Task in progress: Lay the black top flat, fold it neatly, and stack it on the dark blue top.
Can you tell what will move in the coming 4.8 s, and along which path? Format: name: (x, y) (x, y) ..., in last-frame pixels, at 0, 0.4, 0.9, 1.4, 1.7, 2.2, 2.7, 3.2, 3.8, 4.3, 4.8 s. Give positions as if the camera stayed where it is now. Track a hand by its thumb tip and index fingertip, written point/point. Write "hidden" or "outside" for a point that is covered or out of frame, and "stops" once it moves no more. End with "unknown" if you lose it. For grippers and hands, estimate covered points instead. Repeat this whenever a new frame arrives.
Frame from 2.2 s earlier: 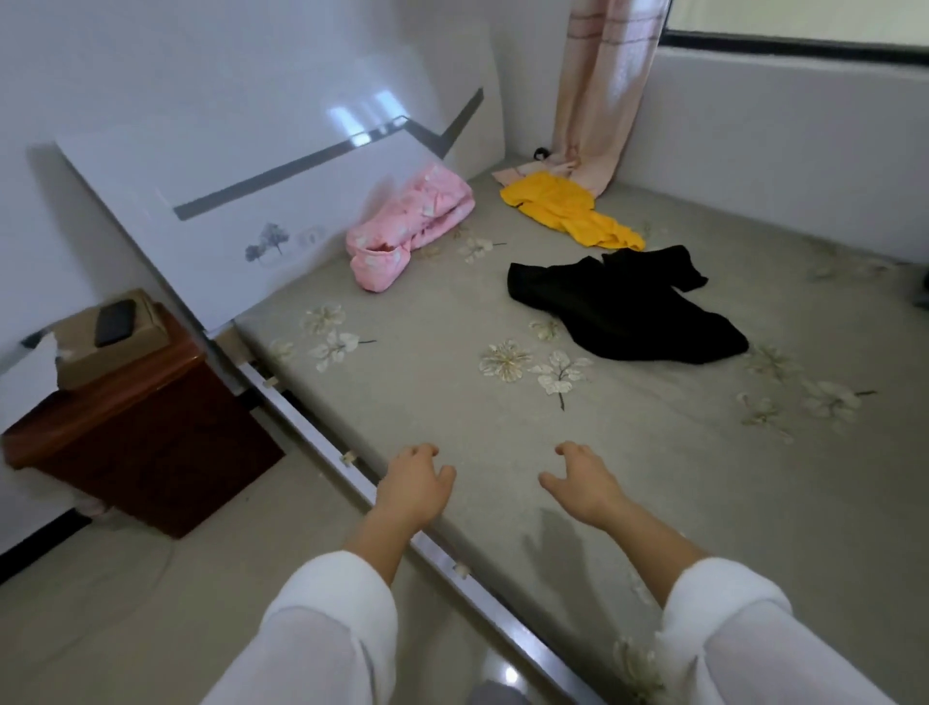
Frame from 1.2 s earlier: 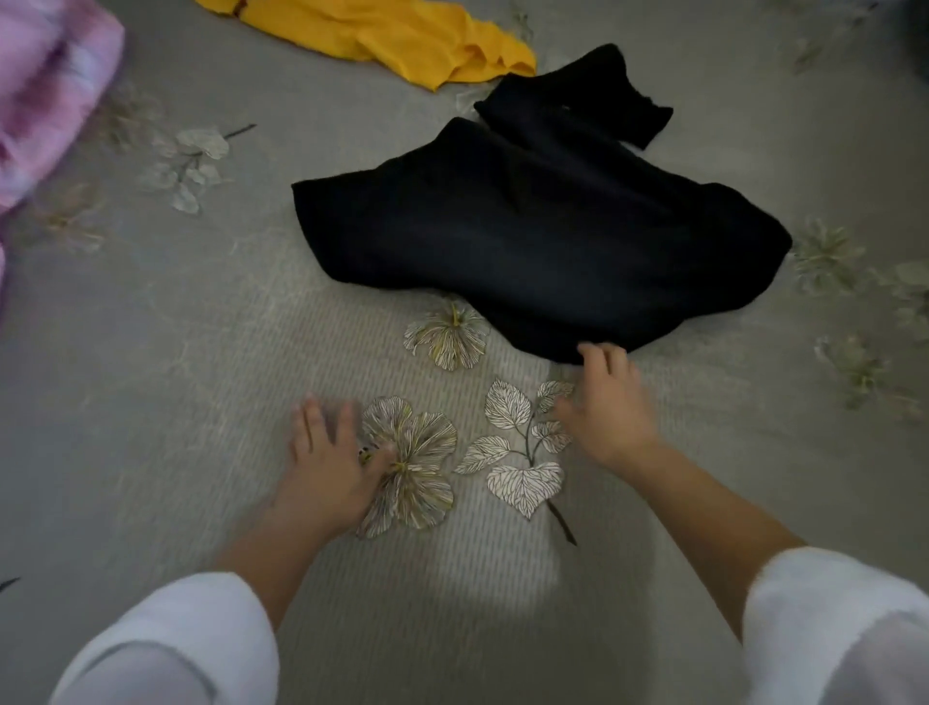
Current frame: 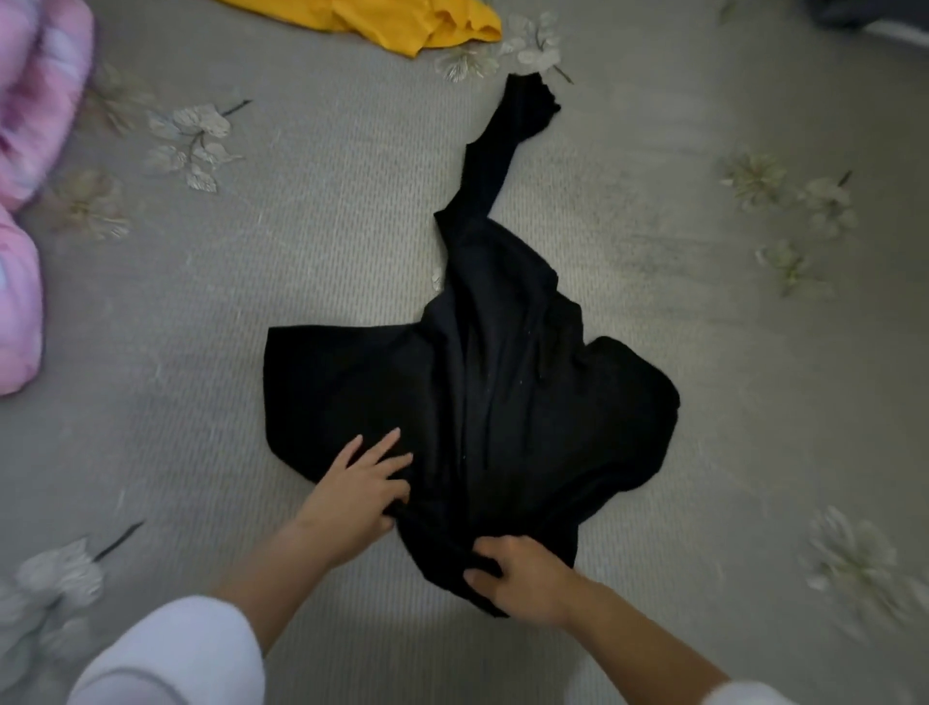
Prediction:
black long-sleeved top: (486, 414) (420, 483) (404, 509) (422, 524) (447, 535) (683, 564) (751, 371) (646, 227) outside (528, 229) (506, 392)
left hand: (406, 515)/(418, 490) (276, 568)/(268, 560) (522, 418)/(488, 415) (460, 481)/(462, 451) (518, 464)/(480, 403) (514, 347)/(512, 297) unknown
right hand: (462, 570)/(467, 581) (617, 494)/(644, 481) (525, 598)/(528, 587) (597, 599)/(566, 557) outside/(644, 663) unknown

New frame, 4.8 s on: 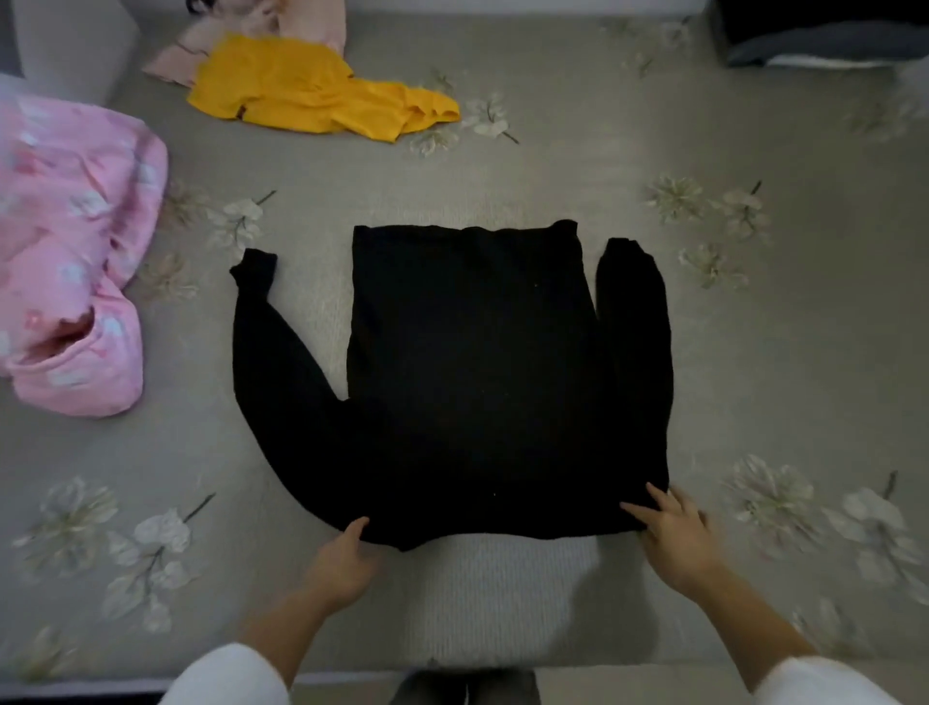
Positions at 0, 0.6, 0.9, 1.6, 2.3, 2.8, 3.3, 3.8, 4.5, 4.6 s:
left hand: (380, 555)/(367, 514) (439, 523)/(431, 505) (532, 451)/(520, 415) (576, 448)/(554, 414) (579, 448)/(555, 413) (612, 476)/(598, 439) (588, 497)/(596, 496) (444, 321)/(443, 322) (410, 304)/(383, 295) (418, 305)/(391, 274)
right hand: (640, 521)/(620, 495) (545, 529)/(546, 510) (626, 427)/(632, 418) (710, 426)/(726, 413) (713, 308)/(715, 323) (501, 325)/(494, 320) (564, 408)/(569, 383) (524, 422)/(522, 387) (510, 419)/(512, 382) (498, 412)/(499, 375)

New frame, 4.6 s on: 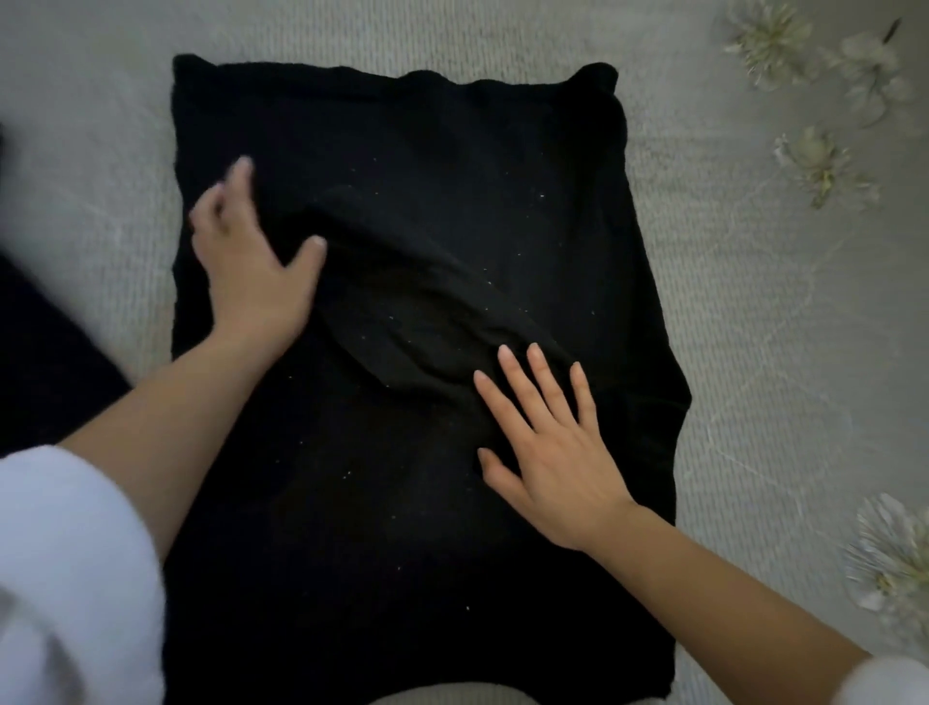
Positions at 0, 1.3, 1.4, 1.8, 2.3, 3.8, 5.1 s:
black long-sleeved top: (421, 371) (358, 395) (345, 401) (358, 417) (411, 384) (423, 390) (422, 462)
left hand: (312, 233)/(245, 161) outside outside (173, 417)/(113, 413) (270, 589)/(251, 507) (173, 649)/(166, 563) (304, 700)/(317, 695)
right hand: (480, 450)/(481, 374) (312, 432)/(331, 353) (310, 432)/(329, 352) (360, 415)/(359, 360) (322, 439)/(317, 348) (552, 273)/(574, 239) (632, 639)/(598, 619)

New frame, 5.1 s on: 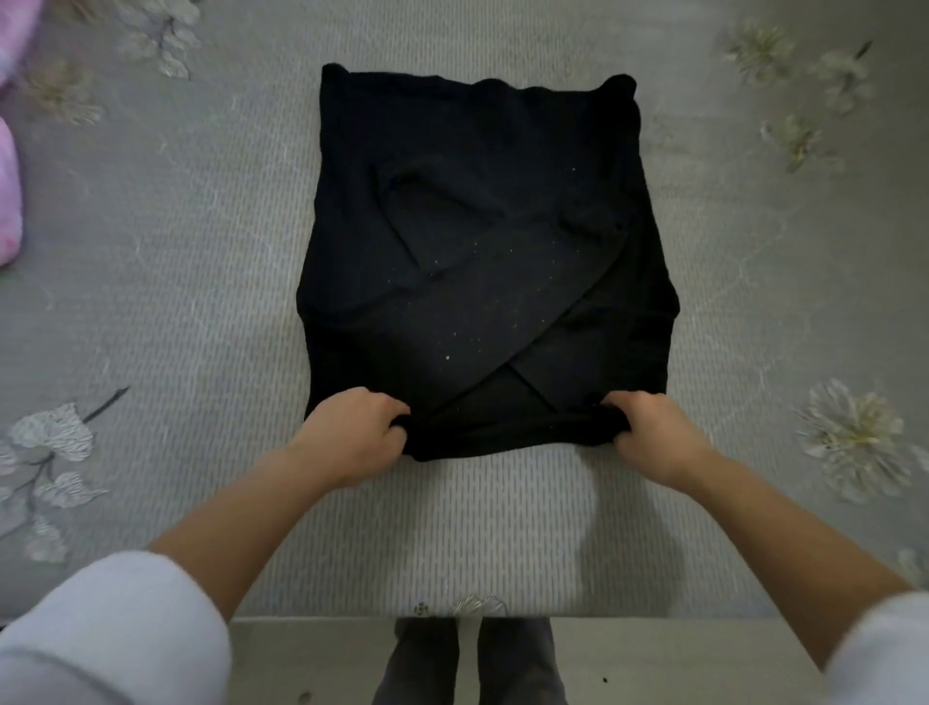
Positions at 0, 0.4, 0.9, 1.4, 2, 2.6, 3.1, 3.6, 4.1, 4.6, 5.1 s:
black long-sleeved top: (486, 283) (471, 430) (468, 389) (475, 316) (468, 313) (457, 322) (454, 312) (353, 308) (335, 320) (343, 327) (287, 410)
left hand: (402, 417)/(405, 429) (390, 598)/(385, 598) (304, 376)/(311, 385) (311, 200)/(315, 192) (441, 334)/(428, 298) (578, 415)/(566, 340) (573, 383)/(569, 344) (378, 374)/(372, 349) (334, 416)/(354, 421) (305, 382)/(288, 360) (241, 420)/(184, 389)
right hand: (622, 428)/(599, 420) (670, 601)/(664, 589) (662, 372)/(651, 358) (629, 234)/(632, 224) (562, 311)/(561, 272) (605, 276)/(628, 265) (600, 247)/(600, 254) (361, 174)/(384, 169) (344, 283)/(347, 237) (383, 334)/(405, 300) (326, 379)/(315, 328)

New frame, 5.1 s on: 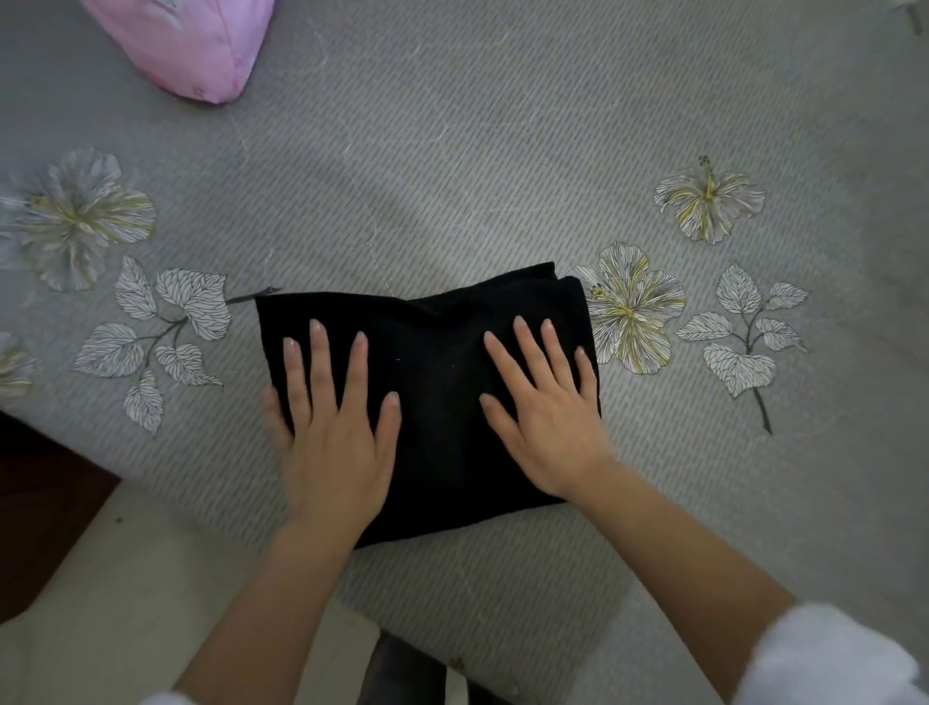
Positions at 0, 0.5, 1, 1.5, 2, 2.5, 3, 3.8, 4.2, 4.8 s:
black long-sleeved top: (436, 407) (433, 415) (503, 529) hidden hidden hidden hidden hidden outside outside
left hand: (391, 397)/(349, 334) (357, 434)/(267, 377) (346, 461)/(353, 439) outside unknown
right hand: (488, 395)/(495, 331) (540, 402)/(571, 342) (635, 489)/(636, 457) outside unknown

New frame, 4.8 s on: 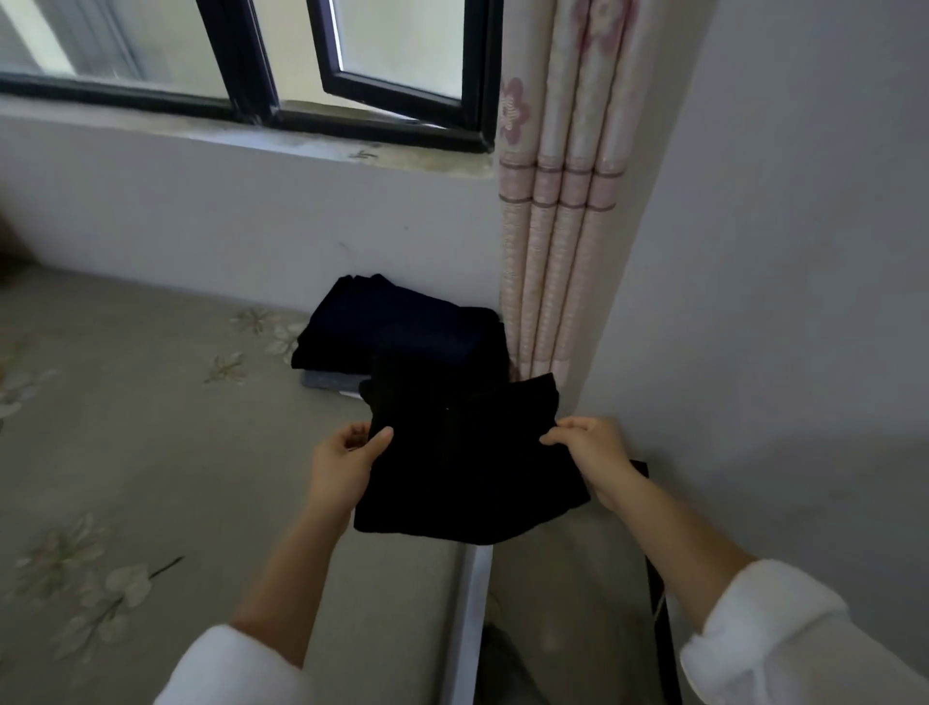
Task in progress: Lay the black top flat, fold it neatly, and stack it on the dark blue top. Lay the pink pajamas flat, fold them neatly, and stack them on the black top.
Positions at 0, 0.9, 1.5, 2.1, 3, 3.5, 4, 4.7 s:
black long-sleeved top: (464, 458) (411, 305) (407, 306) (412, 313) hidden hidden hidden hidden
left hand: (391, 431)/(393, 435) (348, 301)/(329, 297) (382, 318)/(368, 306) (375, 418)/(351, 410) unknown
right hand: (540, 440)/(538, 438) (464, 326)/(476, 322) (419, 327)/(425, 320) (430, 405)/(431, 381) unknown

